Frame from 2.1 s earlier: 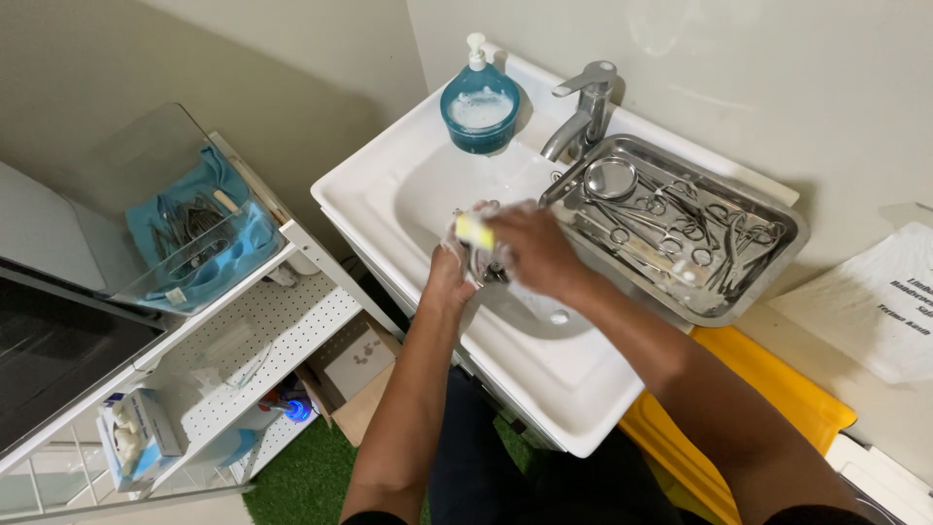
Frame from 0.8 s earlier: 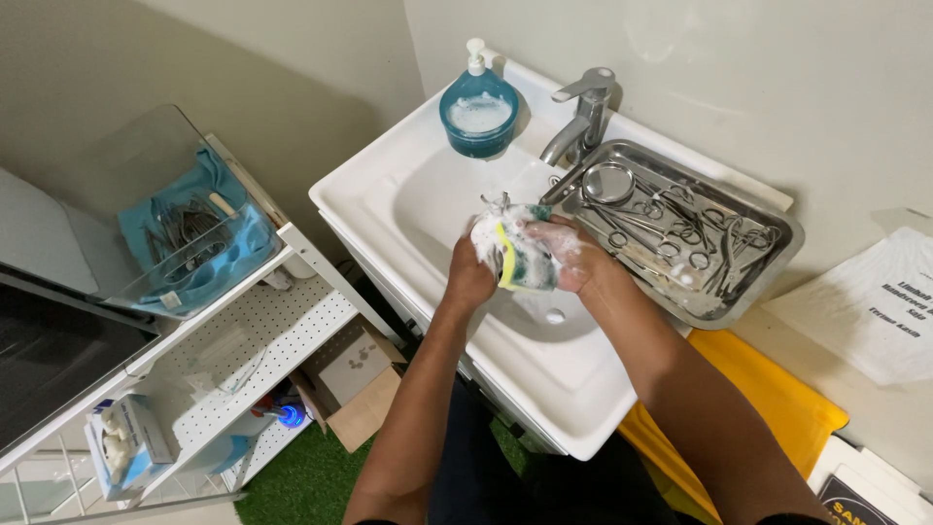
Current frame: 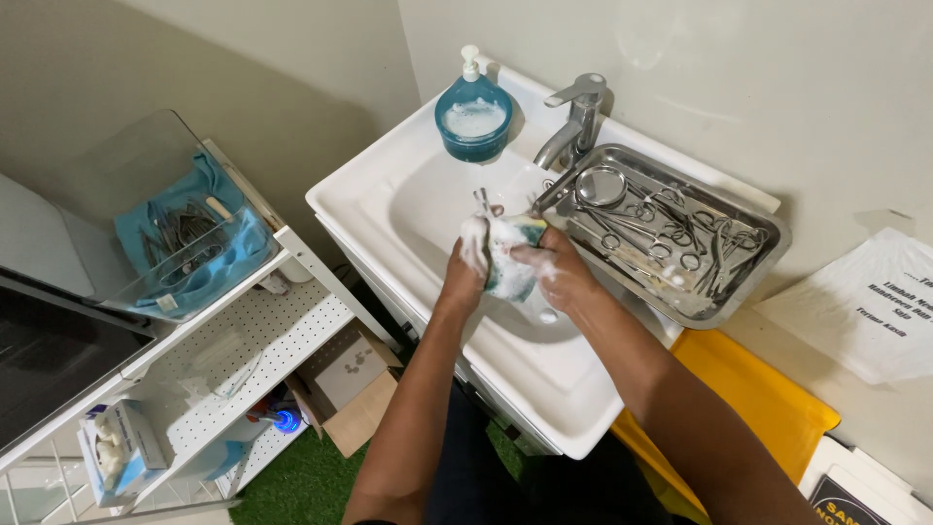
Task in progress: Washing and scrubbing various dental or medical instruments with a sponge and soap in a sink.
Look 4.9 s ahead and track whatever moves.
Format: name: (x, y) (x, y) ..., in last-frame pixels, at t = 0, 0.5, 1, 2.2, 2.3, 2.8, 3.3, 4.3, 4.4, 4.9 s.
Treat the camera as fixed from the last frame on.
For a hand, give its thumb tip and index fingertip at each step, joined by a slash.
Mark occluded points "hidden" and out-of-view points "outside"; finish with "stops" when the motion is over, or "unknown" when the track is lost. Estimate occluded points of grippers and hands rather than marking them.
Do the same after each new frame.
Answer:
yellow and green sponge: (512, 258) (537, 250) (497, 257) (528, 248) (516, 247) (612, 229) (716, 195) stops
steel dental forceps: (484, 219) (462, 223) (470, 226) (473, 253) (473, 248) hidden hidden hidden hidden hidden
left hand: (486, 231)/(496, 215) (459, 220)/(473, 221) (468, 220)/(484, 225) (464, 262)/(455, 256) (458, 239)/(451, 237) (565, 189)/(573, 180) (590, 218)/(620, 211) (606, 243)/(632, 215) (609, 250)/(630, 215) (609, 241)/(628, 218)
right hand: (514, 249)/(512, 229) (527, 247)/(523, 223) (522, 267)/(494, 244) (541, 257)/(544, 215) (534, 264)/(527, 226) (632, 203)/(626, 190) (737, 171)/(727, 169) (739, 172)/(725, 165) (738, 174)/(725, 166) (734, 172)/(719, 170)

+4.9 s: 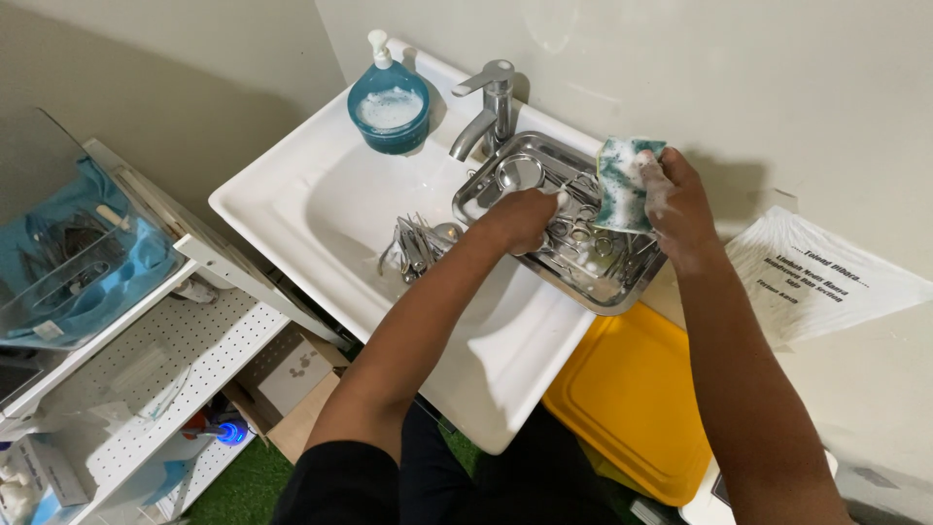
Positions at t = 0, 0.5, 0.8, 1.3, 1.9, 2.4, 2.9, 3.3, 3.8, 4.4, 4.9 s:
yellow and green sponge: (628, 185) (630, 182) (635, 176) (489, 188) (435, 168) (425, 160) (407, 179) (397, 213) (422, 193) (440, 210) (409, 259)
small steel scissors: hidden (562, 210) (543, 189) (419, 190) (395, 215) (400, 226) (401, 231) (392, 243) (383, 223) (377, 244) (372, 251)
left hand: (535, 232)/(552, 208) (540, 237)/(555, 203) (534, 206)/(548, 190) (406, 189)/(405, 186) (379, 231)/(377, 230) (380, 238)/(390, 227) (383, 242)/(388, 231) (390, 241)/(392, 227) (376, 237)/(388, 224) (373, 234)/(385, 222) (367, 240)/(384, 223)
right hand: (646, 158)/(633, 156) (649, 157)/(637, 156) (664, 152)/(654, 148) (483, 181)/(481, 154) (423, 171)/(428, 138) (413, 166)/(418, 139) (399, 198)/(404, 173) (398, 227)/(400, 203) (421, 197)/(419, 164) (434, 214)/(432, 187) (407, 274)/(403, 245)

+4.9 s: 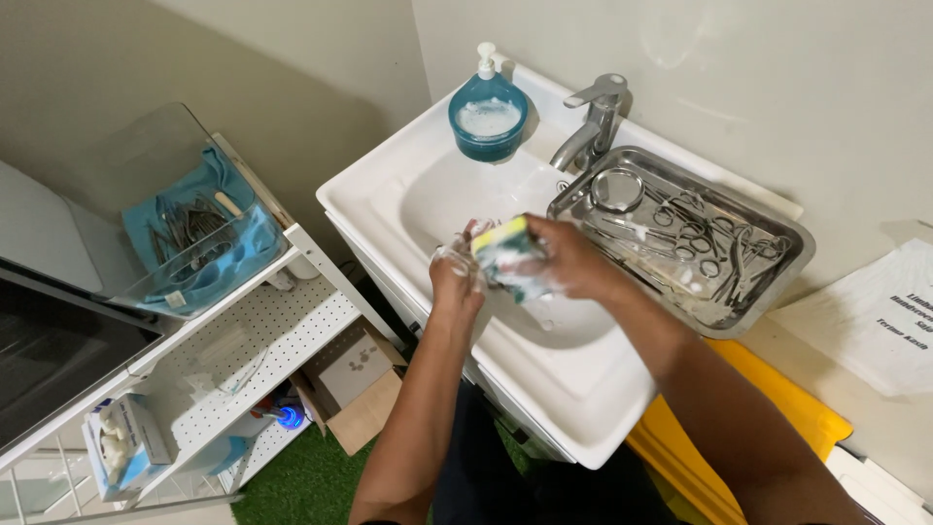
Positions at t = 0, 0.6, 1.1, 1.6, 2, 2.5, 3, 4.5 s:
yellow and green sponge: (509, 257) (521, 230) (513, 228) (545, 211) (533, 247) (565, 231) (548, 215) (534, 260)
small steel scissors: (464, 248) (475, 244) (470, 242) (471, 236) (476, 235) (471, 235) (469, 239) (476, 231)
left hand: (461, 237)/(478, 222) (497, 252)/(476, 239) (485, 255)/(462, 234) (490, 236)/(473, 231) (500, 244)/(480, 233) (490, 239)/(471, 232) (489, 243)/(463, 230) (484, 245)/(493, 225)
right hand: (507, 270)/(503, 243) (522, 236)/(529, 208) (516, 246)/(523, 222) (545, 208)/(548, 188) (524, 248)/(516, 228) (555, 230)/(551, 207) (530, 227)/(545, 196) (522, 250)/(514, 239)

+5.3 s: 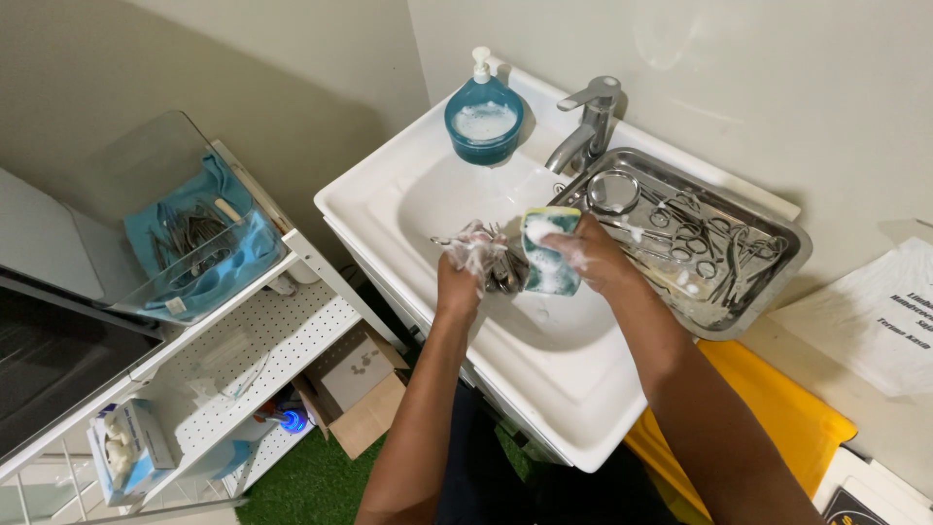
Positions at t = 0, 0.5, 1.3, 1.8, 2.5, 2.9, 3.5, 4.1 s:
yellow and green sponge: (551, 249) (549, 250) (512, 247) (514, 214) (520, 229) (518, 200) (507, 229) (522, 230)
small steel scissors: (461, 241) (475, 234) (495, 246) (497, 246) (488, 247) (483, 233) stops
left hand: (482, 243)/(483, 227) (497, 254)/(487, 238) (500, 275)/(510, 267) (501, 266)/(507, 250) (492, 275)/(492, 260) (487, 266)/(488, 247) (482, 267)/(485, 241) (484, 280)/(490, 245)
right hand: (542, 242)/(535, 225) (540, 241)/(533, 225) (525, 257)/(508, 225) (517, 230)/(509, 198) (506, 210)/(512, 202) (509, 218)/(523, 184) (494, 222)/(514, 192) (504, 215)/(518, 201)

